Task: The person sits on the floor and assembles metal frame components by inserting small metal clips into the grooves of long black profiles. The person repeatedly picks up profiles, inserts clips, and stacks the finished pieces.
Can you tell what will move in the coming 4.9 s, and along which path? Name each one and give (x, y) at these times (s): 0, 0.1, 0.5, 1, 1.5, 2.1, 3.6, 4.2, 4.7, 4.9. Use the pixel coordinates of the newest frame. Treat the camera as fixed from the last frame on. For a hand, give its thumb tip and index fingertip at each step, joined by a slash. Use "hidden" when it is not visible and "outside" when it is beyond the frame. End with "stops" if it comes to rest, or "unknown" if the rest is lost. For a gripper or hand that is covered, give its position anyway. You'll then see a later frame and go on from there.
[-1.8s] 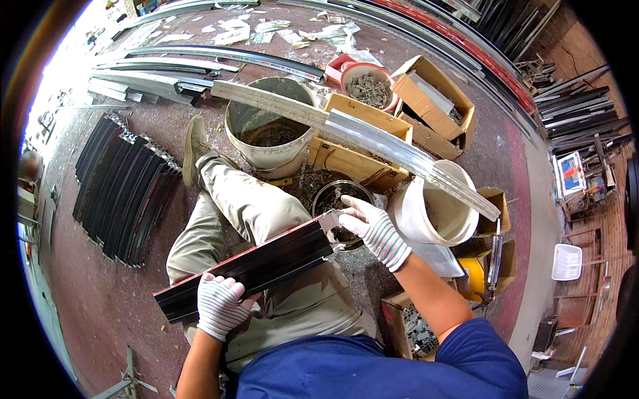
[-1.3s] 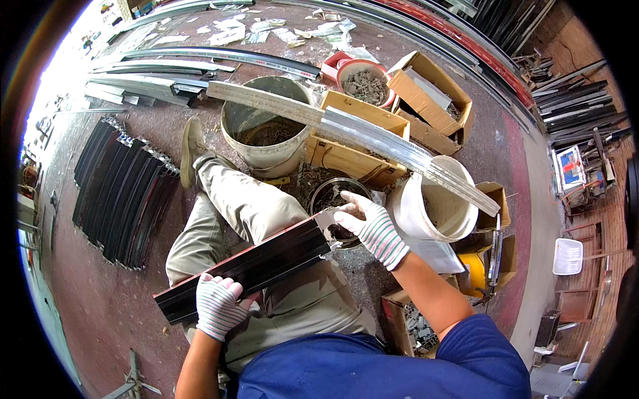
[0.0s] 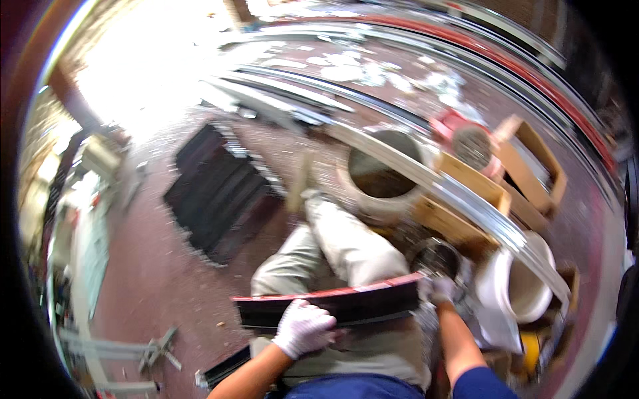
black metal profile with red film: (329, 306) (329, 305) (333, 305) (331, 308) (336, 309) (342, 300) (346, 295) stops
small metal clip: hidden hidden hidden hidden (447, 264) (421, 279) (415, 275) (426, 271) (419, 279) (416, 282)
left hand: (333, 337)/(320, 332) (344, 330)/(330, 324) (343, 329)/(330, 324) (343, 328)/(330, 323) (329, 337)/(306, 327) (317, 325)/(298, 315) (321, 316)/(313, 311) stops
right hand: (426, 289)/(428, 285) (435, 289)/(437, 282) (433, 283)/(437, 280) (445, 273)/(447, 272) (448, 270)/(444, 267) (427, 280)/(422, 279) (415, 278)/(414, 277) (428, 276)/(425, 276) (423, 279)/(421, 279) (422, 281)/(419, 280)

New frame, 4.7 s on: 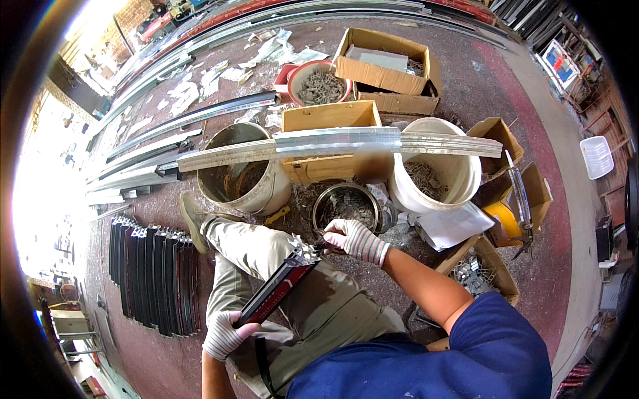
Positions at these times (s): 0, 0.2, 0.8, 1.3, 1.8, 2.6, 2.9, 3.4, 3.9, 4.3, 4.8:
black metal profile with red film: (269, 295) (268, 294) (268, 295) (267, 293) (273, 294) (272, 294) (272, 295) (274, 295) (275, 295) (270, 318) (274, 321)
left hand: (259, 326)/(253, 327) (258, 326)/(252, 327) (258, 327)/(247, 330) (260, 328)/(244, 324) (266, 331)/(255, 296) (263, 332)/(254, 297) (263, 332)/(253, 297) (262, 332)/(253, 297) (265, 332)/(255, 298) (281, 341)/(262, 297) (286, 313)/(279, 299)
right hand: (323, 237)/(323, 238) (322, 240)/(322, 240) (318, 244)/(316, 245) (319, 243)/(319, 242) (318, 241)/(322, 239) (322, 237)/(326, 238) (322, 238)/(325, 239) (320, 243)/(324, 242) (322, 247)/(319, 246) (325, 250)/(313, 245) (338, 234)/(328, 226)

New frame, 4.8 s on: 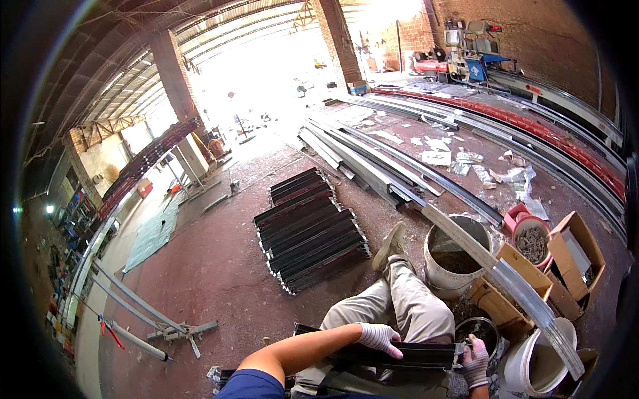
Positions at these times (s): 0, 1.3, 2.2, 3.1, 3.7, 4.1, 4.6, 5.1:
black metal profile with red film: (379, 353) (335, 298) (370, 338) (382, 336) stops
small metal clip: hidden hidden hidden hidden hidden (473, 354) (479, 338) (449, 320)
left hand: (399, 357)/(396, 345) (285, 292)/(309, 289) (395, 325)/(380, 325) (389, 326)/(377, 326) (385, 325)/(373, 325) (387, 325)/(376, 325) stops
right hand: (468, 348)/(469, 338) (400, 349)/(402, 326) (491, 322)/(493, 316) (466, 365)/(469, 361) (464, 363)/(470, 359) (468, 358)/(472, 358) (482, 337)/(484, 333) (456, 318)/(455, 314)

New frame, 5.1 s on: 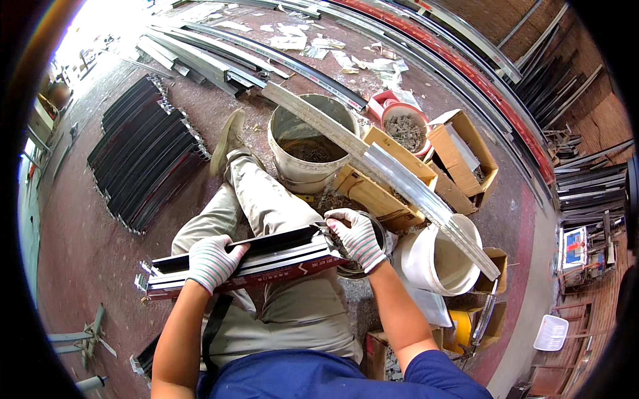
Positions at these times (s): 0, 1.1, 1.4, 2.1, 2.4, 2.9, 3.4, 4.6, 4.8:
right hand: (328, 221)/(325, 216) (326, 223)/(323, 218) (326, 223)/(323, 218) (324, 224)/(321, 217) (318, 224)/(315, 220) (320, 227)/(319, 214) (346, 233)/(350, 210) (437, 231)/(453, 214) (435, 228)/(451, 214)

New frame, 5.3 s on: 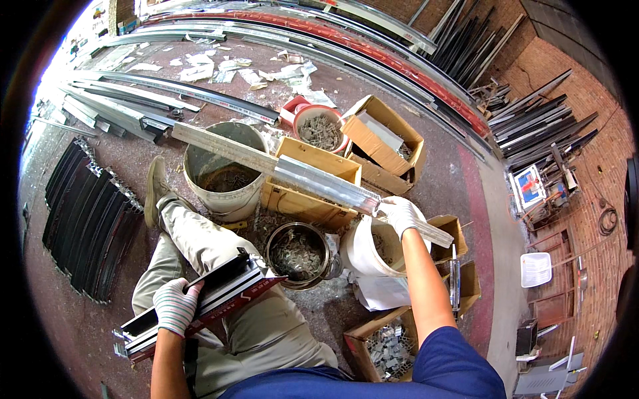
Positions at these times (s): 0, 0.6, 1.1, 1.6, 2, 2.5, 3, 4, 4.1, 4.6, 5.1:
silver corner connector: (377, 206) (365, 209) (284, 244) (267, 252) (266, 252) (265, 251) (263, 252) stops
right hand: (375, 206)/(376, 202) (370, 215)/(367, 208) (293, 248)/(290, 242) (276, 254)/(273, 247) (275, 255)/(272, 248) (275, 253)/(272, 246) (275, 253)/(272, 244) (273, 252)/(271, 246) (273, 253)/(271, 247) (272, 253)/(268, 246) (276, 260)/(265, 241)

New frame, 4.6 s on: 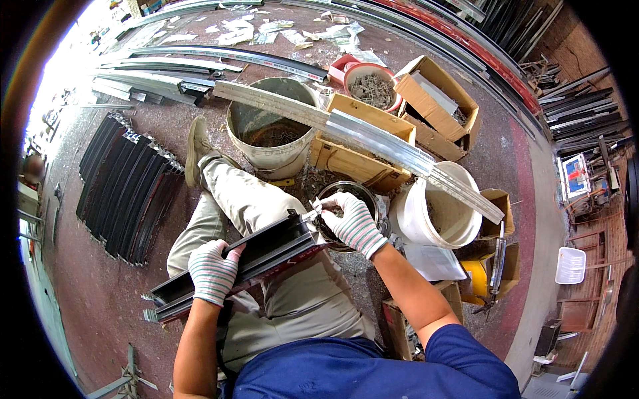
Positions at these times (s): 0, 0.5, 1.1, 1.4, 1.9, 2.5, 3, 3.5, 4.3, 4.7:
black metal profile with red film: (237, 264) (235, 265) (236, 266) (236, 266) (234, 266) (236, 274) (241, 287) (240, 286) stops
silver corner connector: (313, 211) (311, 212) (310, 214) (309, 214) (305, 214) (303, 227) (303, 256) (303, 255) (302, 251) (302, 247)
left hand: (243, 246)/(226, 254) (240, 245)/(225, 253) (241, 246)/(225, 255) (240, 246)/(224, 255) (235, 249)/(222, 253) (227, 261)/(214, 263) (221, 286)/(204, 277) (219, 287)/(202, 276) (220, 283)/(203, 275) (220, 280)/(203, 274)
right hand: (324, 212)/(321, 204) (328, 220)/(318, 199) (323, 226)/(316, 201) (322, 227)/(315, 203) (317, 229)/(311, 207) (331, 236)/(321, 205) (333, 261)/(311, 224) (332, 272)/(307, 236) (328, 280)/(312, 241) (342, 278)/(321, 254)

